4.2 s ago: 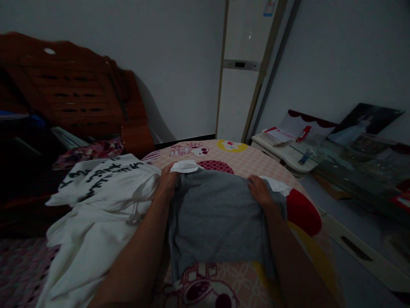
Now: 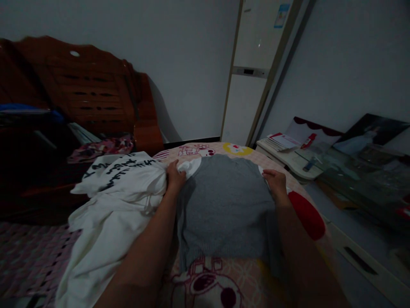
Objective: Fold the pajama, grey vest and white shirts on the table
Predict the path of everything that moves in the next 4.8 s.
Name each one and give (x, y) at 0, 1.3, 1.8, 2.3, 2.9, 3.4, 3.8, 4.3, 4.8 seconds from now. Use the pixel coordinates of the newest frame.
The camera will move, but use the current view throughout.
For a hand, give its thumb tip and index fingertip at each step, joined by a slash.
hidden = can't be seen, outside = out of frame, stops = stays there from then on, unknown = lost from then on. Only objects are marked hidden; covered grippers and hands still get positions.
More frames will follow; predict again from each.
grey vest with white sleeves: (227, 206) (226, 207) (226, 208) (225, 208) (229, 205) (227, 204) (230, 204) (234, 203) (235, 204)
left hand: (185, 171)/(181, 160) (197, 182)/(195, 175) (198, 182)/(198, 173) (198, 182)/(196, 173) (198, 180)/(194, 173) (198, 180)/(194, 173) (197, 180)/(193, 172) (199, 183)/(200, 176) (208, 260)/(209, 252)
right hand: (263, 174)/(262, 171) (254, 169)/(252, 169) (262, 170)/(259, 168) (244, 168)/(245, 164) (274, 181)/(271, 180) (279, 194)/(285, 191) (289, 200)/(287, 192) (268, 207)/(265, 206) (258, 256)/(251, 243)

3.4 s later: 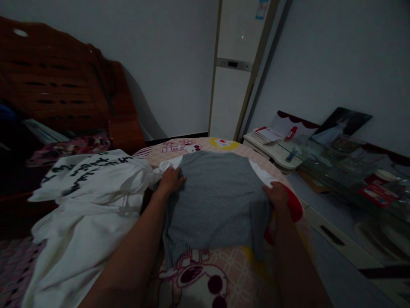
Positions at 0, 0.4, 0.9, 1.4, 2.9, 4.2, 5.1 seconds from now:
left hand: (184, 177)/(180, 170) (184, 177)/(179, 170) (185, 180)/(186, 172) (194, 254)/(196, 246) (195, 226)/(177, 229) (227, 244)/(232, 246) (230, 237)/(233, 239)
right hand: (264, 185)/(269, 182) (272, 190)/(271, 183) (253, 198)/(251, 197) (244, 244)/(237, 233) (255, 216)/(252, 218) (272, 221)/(280, 229) (280, 226)/(277, 215)

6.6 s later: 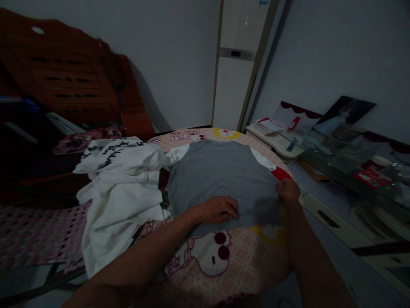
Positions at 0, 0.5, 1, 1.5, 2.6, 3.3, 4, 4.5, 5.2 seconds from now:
left hand: (233, 219)/(241, 223) (234, 221)/(241, 224) (232, 222)/(240, 226) (232, 225)/(238, 230) (233, 227)/(237, 229) (231, 226)/(237, 229) (194, 180)/(198, 177) (193, 176)/(195, 169) (236, 217)/(244, 210)
right hand: (280, 184)/(279, 185) (227, 190)/(224, 180) (218, 172)/(218, 165) (216, 154)/(217, 150) (217, 148)/(217, 144) (212, 153)/(209, 148) (241, 201)/(239, 200) (239, 204)/(236, 201) (273, 201)/(275, 206)

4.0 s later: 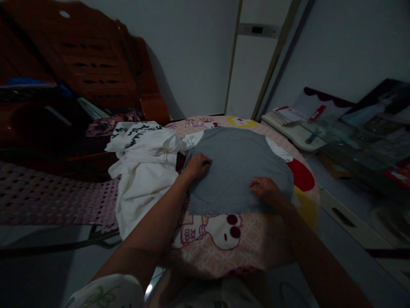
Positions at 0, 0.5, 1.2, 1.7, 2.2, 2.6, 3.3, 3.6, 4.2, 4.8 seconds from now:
grey vest with white sleeves: (236, 169) (236, 169) (233, 167) (233, 166) (234, 168) (234, 168) (236, 171) (236, 171) (236, 171) (245, 173)
left hand: (207, 165)/(211, 163) (206, 162)/(208, 155) (248, 202)/(255, 197) (249, 203)/(256, 196) (250, 210)/(261, 205) (251, 212)/(260, 207) (190, 160)/(187, 148) (188, 161)/(188, 148) (194, 159)/(197, 151) (204, 156)/(204, 147)
right hand: (252, 189)/(250, 188) (250, 191)/(247, 188) (286, 191)/(287, 196) (292, 199)/(288, 191) (284, 193)/(280, 187) (251, 176)/(246, 172) (229, 181)/(226, 171) (229, 181)/(226, 172) (229, 181)/(226, 172) (231, 179)/(223, 172)

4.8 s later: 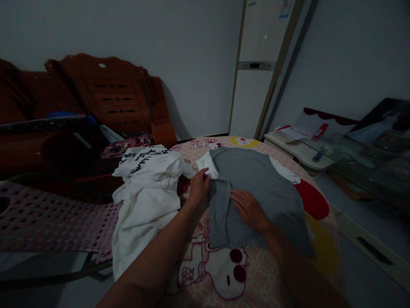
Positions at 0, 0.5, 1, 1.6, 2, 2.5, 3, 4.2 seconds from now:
left hand: (207, 178)/(208, 168) (202, 167)/(199, 161) (212, 154)/(213, 146) (228, 158)/(228, 150) unknown
right hand: (235, 203)/(227, 195) (232, 208)/(220, 203) (232, 206)/(221, 200) (232, 204)/(224, 199) (233, 202)/(225, 199) (233, 203)/(226, 200) (237, 202)/(228, 201) (241, 181)/(238, 173)

